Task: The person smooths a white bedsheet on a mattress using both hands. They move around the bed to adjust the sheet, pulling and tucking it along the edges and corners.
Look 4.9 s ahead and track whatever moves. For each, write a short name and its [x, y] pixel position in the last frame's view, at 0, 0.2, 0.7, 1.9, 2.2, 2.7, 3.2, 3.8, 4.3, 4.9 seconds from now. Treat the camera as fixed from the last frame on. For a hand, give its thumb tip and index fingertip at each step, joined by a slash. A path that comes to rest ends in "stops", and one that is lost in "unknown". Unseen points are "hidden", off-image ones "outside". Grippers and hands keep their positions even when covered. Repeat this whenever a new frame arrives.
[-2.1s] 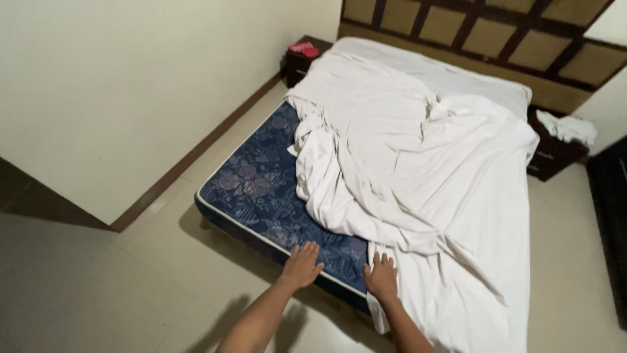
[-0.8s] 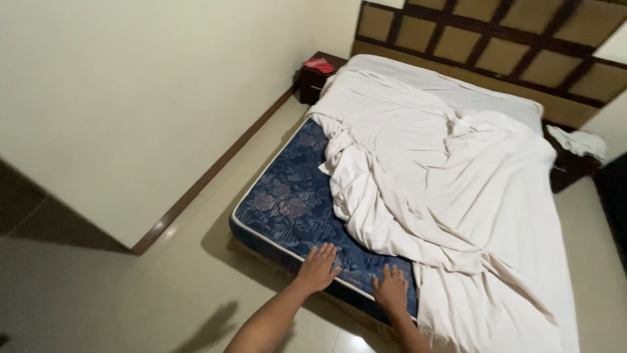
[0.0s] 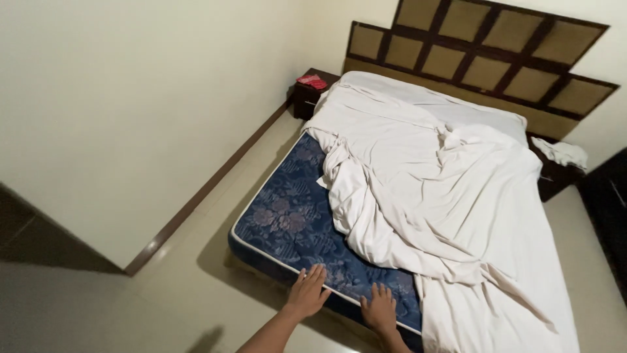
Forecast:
left hand: [329, 292]/[324, 272] [303, 279]/[299, 258] [278, 284]/[276, 265] [246, 253]/[248, 234] [222, 250]/[226, 231] [218, 251]/[222, 235] [220, 253]/[222, 239] [207, 214]/[211, 200] [211, 192]/[216, 179] [238, 169]/[241, 158]
right hand: [361, 299]/[375, 284] [344, 288]/[359, 274] [329, 289]/[344, 276] [284, 262]/[299, 251] [262, 262]/[278, 251] [261, 255]/[277, 244] [259, 247]/[274, 234] [237, 220]/[252, 211] [248, 208]/[263, 202] [272, 185]/[286, 179]

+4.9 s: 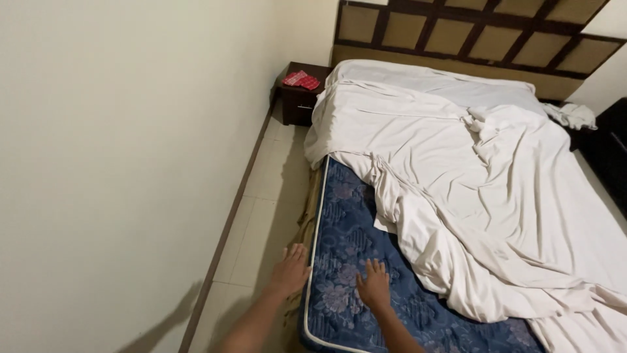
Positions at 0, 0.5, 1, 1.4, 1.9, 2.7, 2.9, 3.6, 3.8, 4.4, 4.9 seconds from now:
white bedsheet: [480, 208] [480, 208] [480, 208] [480, 208] [480, 208] [407, 154] [399, 155] [391, 157] [393, 159] [400, 169] [392, 173]
left hand: [309, 267]/[303, 246] [307, 235]/[305, 218] [296, 221]/[295, 206] [311, 210]/[309, 195] [329, 179]/[328, 168] [358, 158]/[360, 150] [357, 163]/[359, 154] [357, 165]/[360, 156] [353, 166]/[357, 158] [357, 180]/[365, 172] [350, 176]/[363, 168]
right hand: [358, 273]/[370, 258] [350, 250]/[364, 239] [352, 240]/[368, 229] [361, 225]/[375, 214] [359, 194]/[371, 185] [374, 165]/[380, 154] [372, 165]/[379, 153] [373, 168]/[374, 160] [369, 177]/[370, 165] [354, 186]/[360, 177] [363, 186]/[367, 173]

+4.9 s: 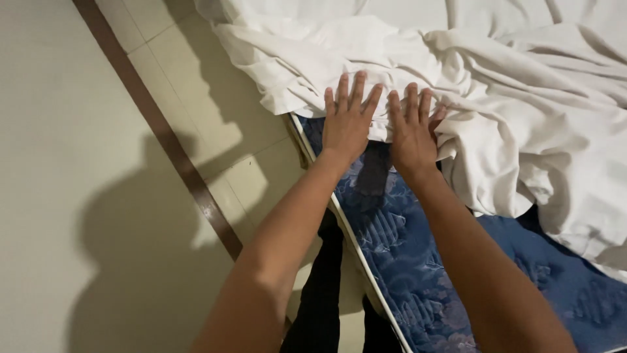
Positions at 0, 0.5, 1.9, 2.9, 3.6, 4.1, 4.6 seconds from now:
white bedsheet: [470, 64] [476, 64] [472, 61] [462, 72] [455, 77] stops
left hand: [357, 122]/[378, 84] [352, 173]/[371, 116] [367, 109]/[385, 73] [367, 116]/[381, 88] [359, 147]/[372, 123] [360, 148]/[371, 123] [357, 154]/[367, 132]
right hand: [400, 132]/[394, 94] [365, 184]/[378, 126] [373, 119]/[396, 72] [389, 125]/[387, 84] [373, 159]/[376, 123] [366, 160]/[375, 124] [363, 159]/[376, 120]

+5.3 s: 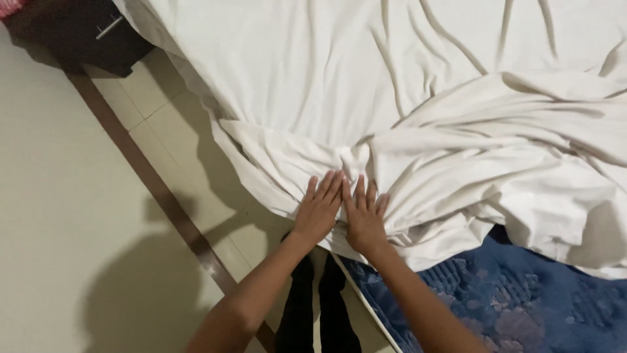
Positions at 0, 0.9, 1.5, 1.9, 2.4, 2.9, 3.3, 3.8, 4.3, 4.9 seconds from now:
white bedsheet: [431, 113] [424, 122] [428, 120] [426, 122] [426, 121] [423, 125] [426, 127] [422, 123] [425, 126] [428, 125]
left hand: [333, 209]/[344, 178] [340, 230]/[349, 192] [341, 238]/[351, 212] [353, 221]/[358, 189] [344, 247]/[354, 219] [352, 206]/[352, 177] [347, 225]/[353, 203] [350, 211]/[354, 187] [343, 247]/[353, 221] [353, 236]/[362, 214]
right hand: [351, 215]/[348, 180] [364, 228]/[356, 186] [358, 239]/[358, 209] [352, 230]/[360, 186] [358, 260]/[355, 218] [367, 208]/[356, 175] [362, 229]/[361, 199] [358, 215]/[357, 182] [368, 253]/[355, 215] [371, 239]/[370, 213]

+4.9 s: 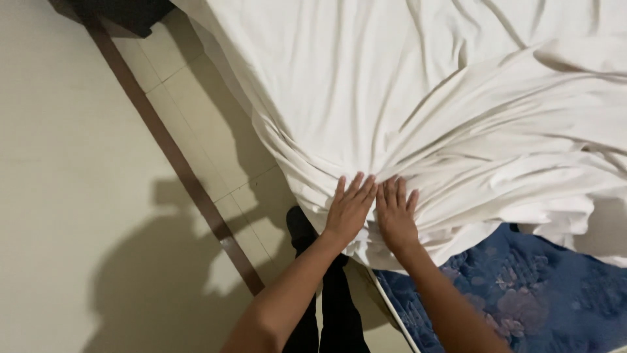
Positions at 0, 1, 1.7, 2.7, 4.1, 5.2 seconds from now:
white bedsheet: [451, 93] [449, 97] [455, 116] [504, 146] [515, 153] [531, 153]
left hand: [364, 202]/[375, 181] [357, 227]/[365, 203] [373, 277]/[374, 236] [415, 233]/[412, 207] [426, 275]/[425, 253] [422, 289]/[434, 261]
right hand: [381, 208]/[382, 182] [377, 232]/[370, 199] [382, 255]/[392, 214] [448, 222]/[422, 203] [444, 264]/[433, 245] [492, 277]/[465, 251]

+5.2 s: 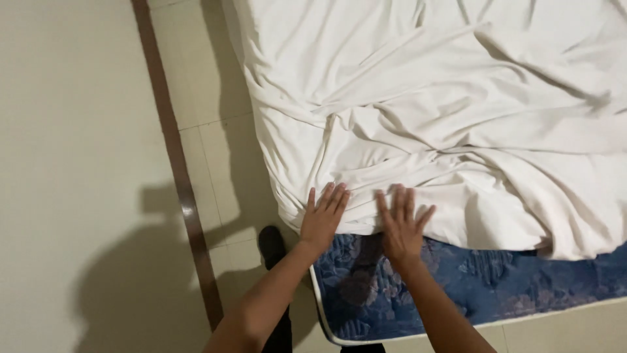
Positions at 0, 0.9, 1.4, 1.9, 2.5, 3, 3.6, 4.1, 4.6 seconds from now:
white bedsheet: [446, 103] [452, 46] [462, 87] [456, 105] [453, 116] [450, 119] [448, 121] [443, 133] [442, 140]
left hand: [330, 216]/[347, 189] [361, 20]/outside [389, 178]/[410, 146] [385, 178]/[395, 154] [383, 194]/[400, 170] [369, 239]/[384, 213] [366, 250]/[376, 227] stops
right hand: [394, 222]/[376, 190] [488, 43]/outside [387, 195]/[406, 147] [390, 176]/[398, 146] [397, 193]/[402, 160] [374, 241]/[380, 209] [375, 253]/[378, 223] stops

